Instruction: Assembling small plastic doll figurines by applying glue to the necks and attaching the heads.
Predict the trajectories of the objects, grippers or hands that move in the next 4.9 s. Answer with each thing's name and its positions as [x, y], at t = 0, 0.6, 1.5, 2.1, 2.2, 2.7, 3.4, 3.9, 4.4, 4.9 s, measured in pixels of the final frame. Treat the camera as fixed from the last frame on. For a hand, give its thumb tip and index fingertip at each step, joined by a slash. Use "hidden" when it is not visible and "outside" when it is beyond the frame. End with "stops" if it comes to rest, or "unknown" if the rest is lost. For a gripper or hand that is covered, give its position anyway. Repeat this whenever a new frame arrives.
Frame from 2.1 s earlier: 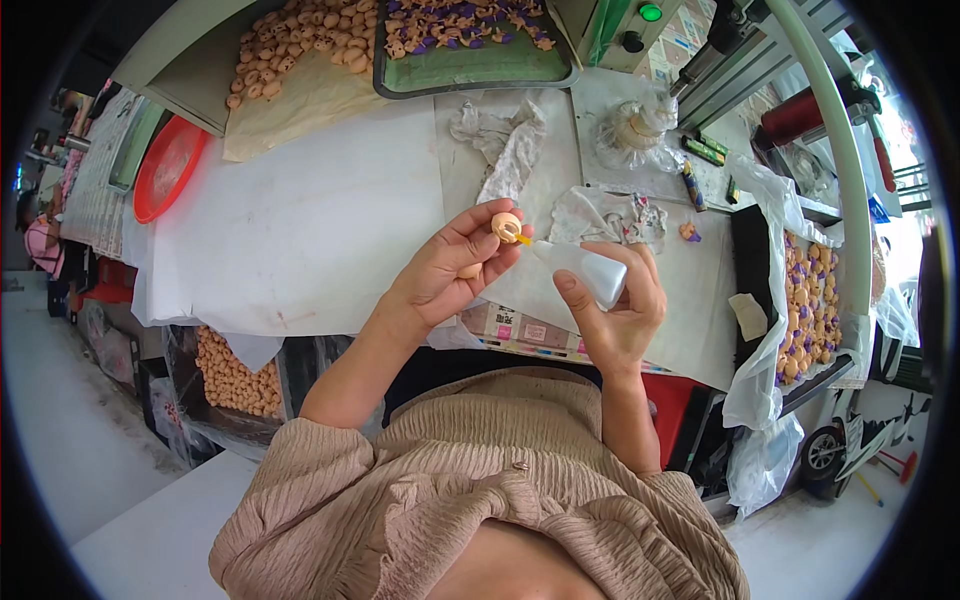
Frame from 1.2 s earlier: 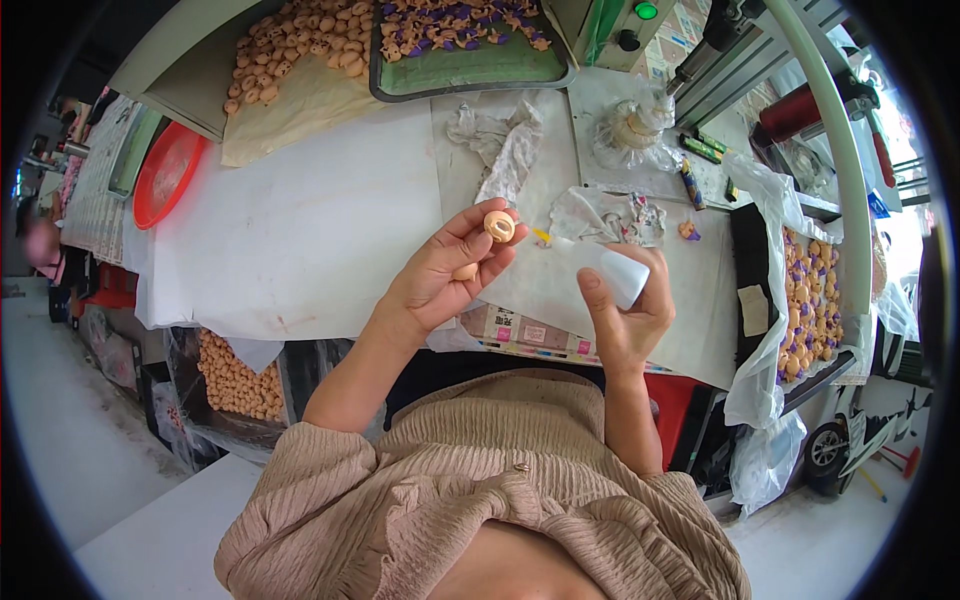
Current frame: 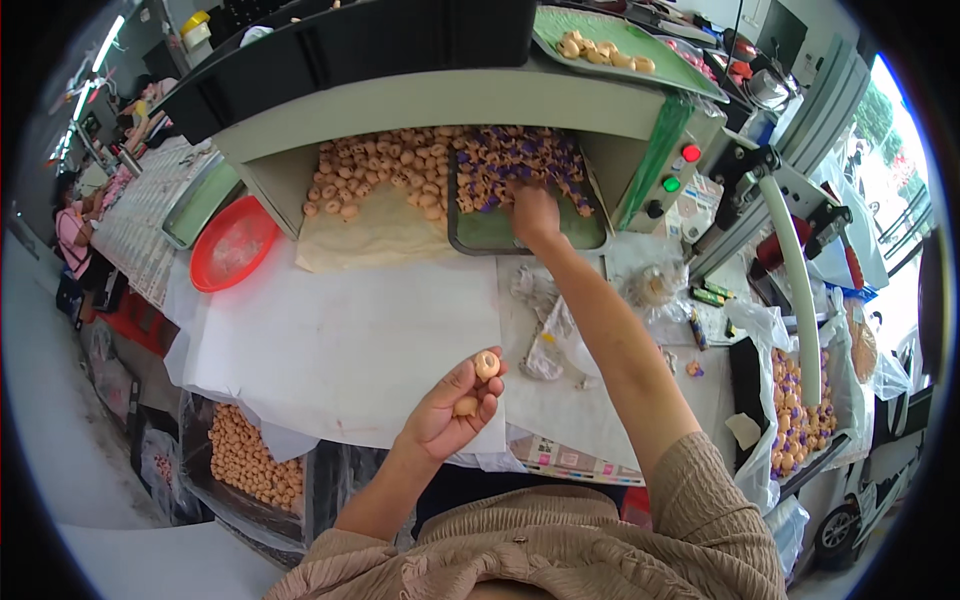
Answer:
peach plastic doll head: [486, 364] [499, 338] [559, 381] [554, 369] [555, 370] [563, 378] [643, 474] [718, 486] [738, 460] [703, 450]
peach plastic doll head: [466, 406] [477, 376] [507, 388] [528, 395] hidden hidden hidden hidden [719, 489] [679, 484]
purple and peach doll body: hidden [527, 327] [578, 377] [571, 361] [571, 363] [581, 369] [657, 463] [728, 475] [746, 448] [711, 436]
long white press lever: [795, 277] [795, 277] [795, 277] [795, 277] [795, 277] [795, 277] [795, 277] [795, 277] [762, 295] hidden
left hand: [461, 362]/[491, 351] [483, 342]/[497, 322] [558, 386]/[560, 366] [545, 369]/[554, 359] [548, 369]/[553, 358] [565, 379]/[570, 363] [643, 475]/[645, 456] [722, 488]/[718, 470] [739, 461]/[738, 449] [700, 454]/[702, 437]
right hand: [509, 204]/[513, 191] [526, 337]/[525, 316] [578, 384]/[575, 365] [572, 370]/[568, 354] [571, 370]/[569, 354] [580, 378]/[577, 361] [660, 465]/[660, 457] [729, 479]/[728, 471] [801, 443]/[807, 426] [895, 228]/[896, 196]

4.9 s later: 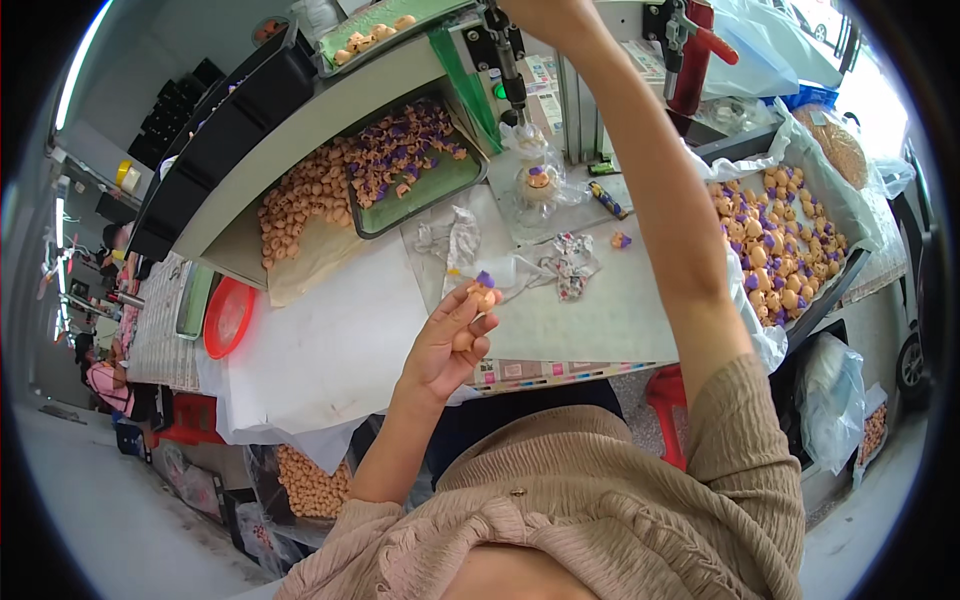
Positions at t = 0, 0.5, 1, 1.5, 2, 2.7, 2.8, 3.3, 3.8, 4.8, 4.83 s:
peach plastic doll head: [482, 298] [479, 252] [497, 240] [502, 244] [507, 232] [485, 240] [465, 238] [496, 175] [514, 174] hidden hidden
peach plastic doll head: [462, 340] [470, 305] [476, 273] [479, 275] [485, 263] [464, 271] [445, 272] hidden hidden hidden hidden
purple and peach doll body: [485, 280] [481, 234] [486, 224] [491, 227] [498, 217] [473, 224] [452, 226] [483, 166] [510, 165] hidden hidden
left hand: [468, 302]/[479, 285] [472, 250]/[482, 240] [484, 239]/[491, 227] [488, 242]/[497, 229] [494, 232]/[501, 219] [471, 239]/[478, 228] [453, 240]/[459, 229] [492, 175]/[494, 174] [517, 176]/[503, 165] [489, 190]/[478, 176] [480, 191]/[471, 178]
right hand: outside [540, 196]/[527, 186] [749, 253]/[744, 231] [765, 205]/[767, 180] [754, 164]/[772, 143] [760, 182]/[774, 167] [739, 192]/[750, 169] [743, 210]/[745, 196] [594, 176]/[591, 152] [450, 161]/[449, 143] [454, 168]/[451, 137]

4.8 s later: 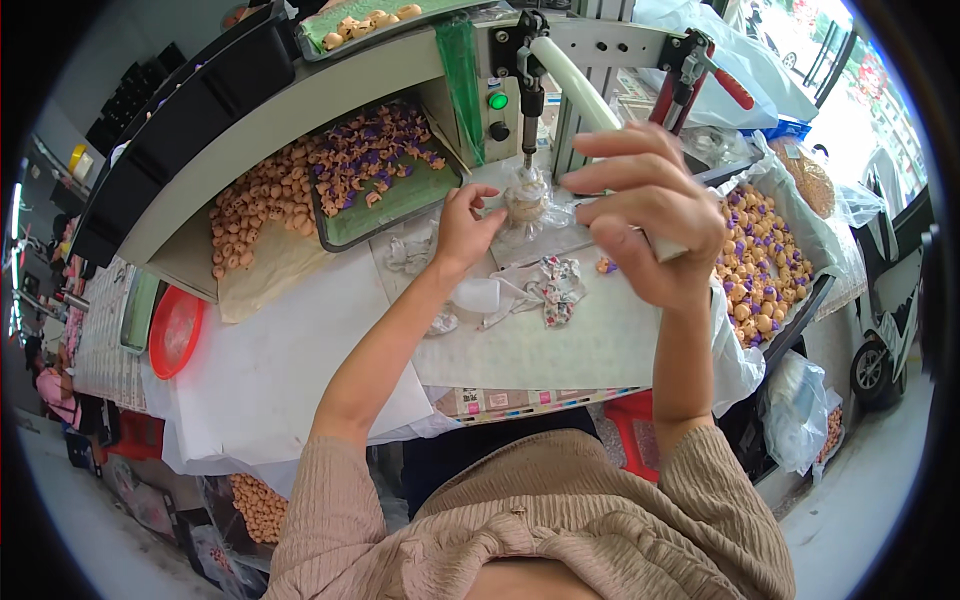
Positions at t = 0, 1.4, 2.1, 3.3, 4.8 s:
white glue bottle with yellow nozzle: [475, 295] [520, 316] [516, 325] [507, 334] [504, 340]
left hand: [504, 215]/[493, 199] [387, 338]/[397, 319] [403, 343]/[406, 321] [397, 343]/[406, 322] [403, 341]/[415, 324]
right hand: [619, 216]/[612, 172] [452, 343]/[469, 312] [459, 335]/[474, 315] [456, 344]/[472, 321] [465, 347]/[478, 327]

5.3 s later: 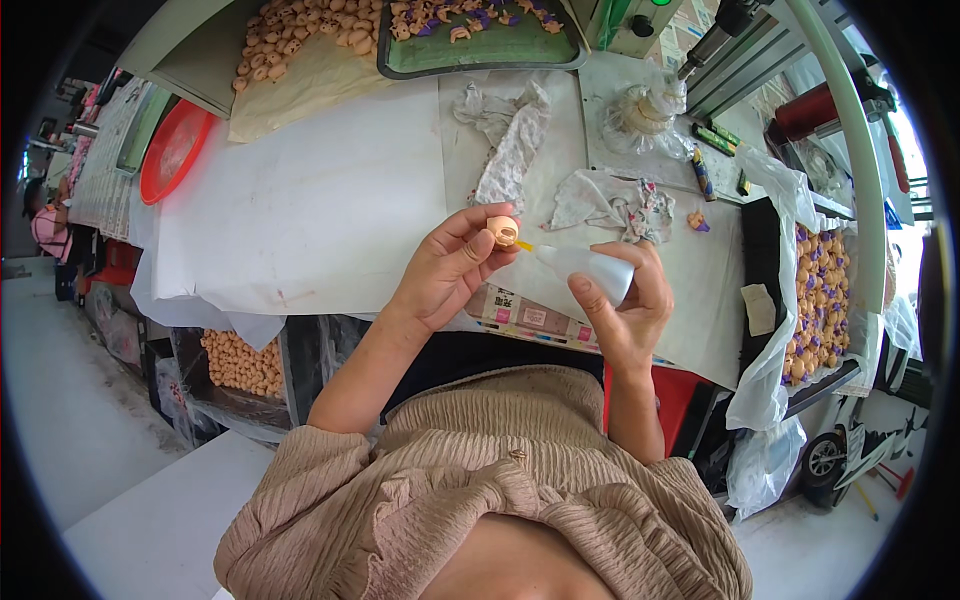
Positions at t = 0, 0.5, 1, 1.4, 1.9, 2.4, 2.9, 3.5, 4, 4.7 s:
white glue bottle with yellow nozzle: [586, 268] [593, 273] [577, 222] [545, 193] stops
peach plastic doll head: [502, 231] [503, 235] [483, 221] [379, 182] [320, 173] [341, 164] [449, 207] [450, 222] [472, 208] [578, 226]
purple and peach doll body: hidden hidden hidden hidden hidden [349, 38] [472, 197] [473, 209] [496, 193] [599, 187]
left hand: [487, 232]/[506, 208] [486, 235]/[506, 213] [463, 225]/[488, 199] [374, 198]/[416, 166] [327, 187]/[379, 154] [353, 180]/[386, 152] [450, 211]/[471, 183] [461, 224]/[473, 205] [476, 203]/[491, 196] [521, 205]/[552, 195]
right hand: [572, 278]/[598, 255] [581, 283]/[606, 263] [565, 234]/[593, 215] [528, 162]/[545, 143] outside [407, 78]/[409, 56] [494, 213]/[496, 187] [497, 223]/[495, 199] [518, 204]/[516, 177] unknown

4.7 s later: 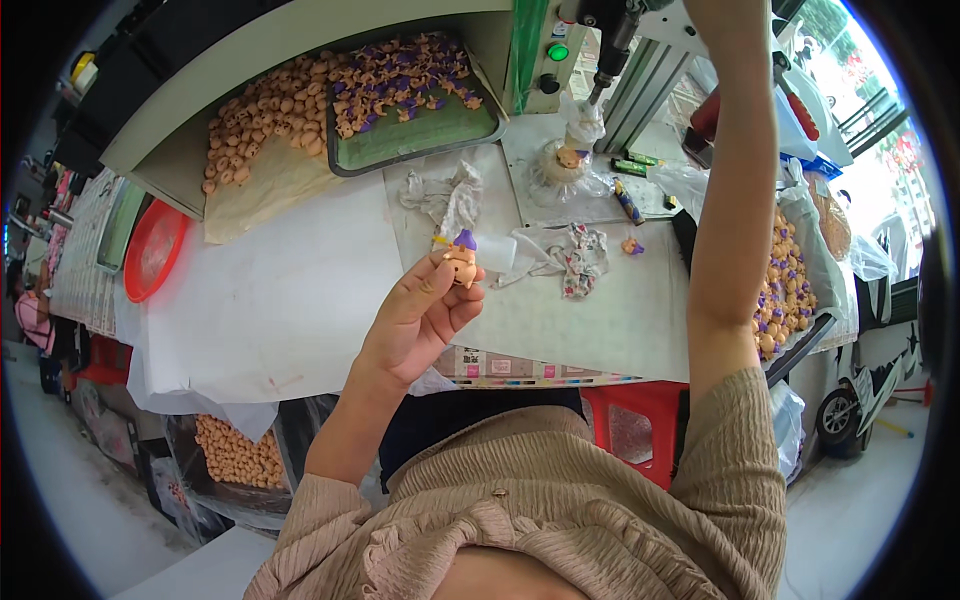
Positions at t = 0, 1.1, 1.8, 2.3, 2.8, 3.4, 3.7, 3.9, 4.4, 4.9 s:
peach plastic doll head: [567, 156] [612, 207] [630, 270] [634, 290] [618, 301] [612, 317] [573, 331] [549, 345] [515, 358] [507, 363]
peach plastic doll head: [461, 268] [555, 197] [629, 175] [638, 190] hidden hidden hidden hidden hidden hidden
purple and peach doll body: [582, 154] [631, 212] [650, 277] [653, 298] [637, 307] [630, 326] [592, 338] [566, 353] [530, 363] [522, 366]
purple and peach doll body: [465, 243] [547, 176] [632, 165] [641, 180] hidden hidden hidden hidden hidden hidden
long white press lever: hidden hidden hidden hidden [869, 196] [749, 177] stops
left hand: [438, 265]/[461, 254] [528, 192]/[535, 187] [604, 176]/[600, 158] outside [866, 258]/[857, 211] [626, 310]/[633, 276] [573, 328]/[582, 310] [546, 339]/[558, 325] [518, 359]/[526, 345] [509, 362]/[517, 350]
right hand: outside [615, 223]/[614, 222] [635, 286]/[634, 279] [637, 305]/[634, 302] [624, 315]/[621, 309] [612, 328]/[622, 311] [577, 349]/[579, 334] [560, 361]/[559, 349] [521, 371]/[533, 364] [512, 371]/[527, 365]

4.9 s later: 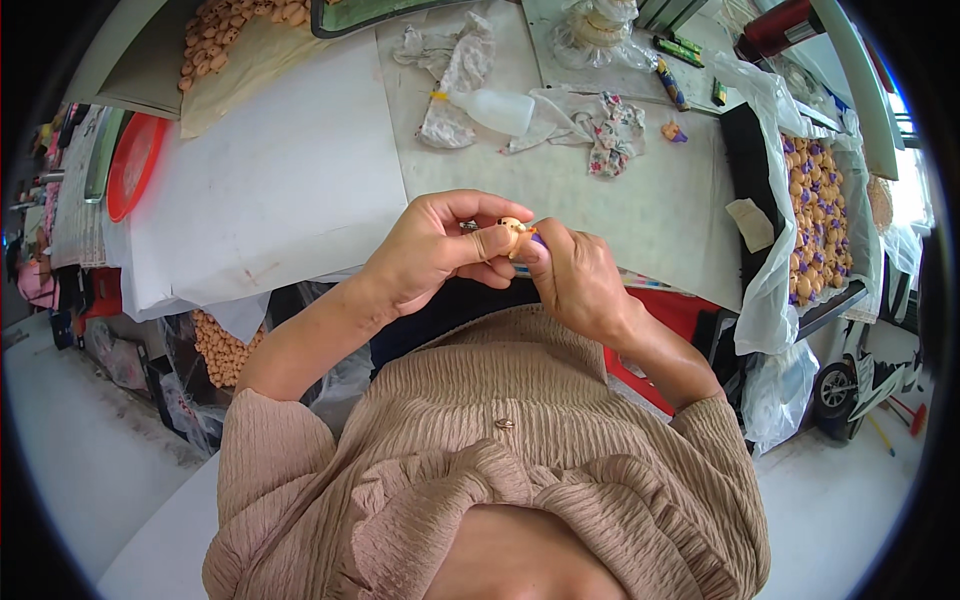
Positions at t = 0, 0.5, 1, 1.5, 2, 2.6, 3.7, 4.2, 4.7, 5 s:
peach plastic doll head: [510, 234] [508, 224] [485, 215] [463, 210] [453, 212] [441, 194] [440, 201] [442, 202] [443, 180] [445, 187]
purple and peach doll body: [533, 240] [532, 229] [512, 225] [490, 215] [482, 203] [442, 166] [443, 180] [464, 190] hidden hidden
left hand: [511, 230]/[527, 216] [507, 222]/[524, 207] [481, 221]/[501, 197] [463, 225]/[475, 191] [446, 209]/[463, 197] [451, 202]/[458, 156] [457, 209]/[453, 161] [458, 215]/[458, 174] [453, 194]/[457, 154] [458, 199]/[460, 154]
right hand: [517, 248]/[540, 243] [519, 237]/[535, 233] [501, 235]/[516, 225] [490, 229]/[493, 204] [496, 207]/[497, 218] [496, 197]/[497, 202] [467, 202]/[476, 197] [464, 185]/[482, 198] [476, 172]/[475, 214] [468, 171]/[467, 215]

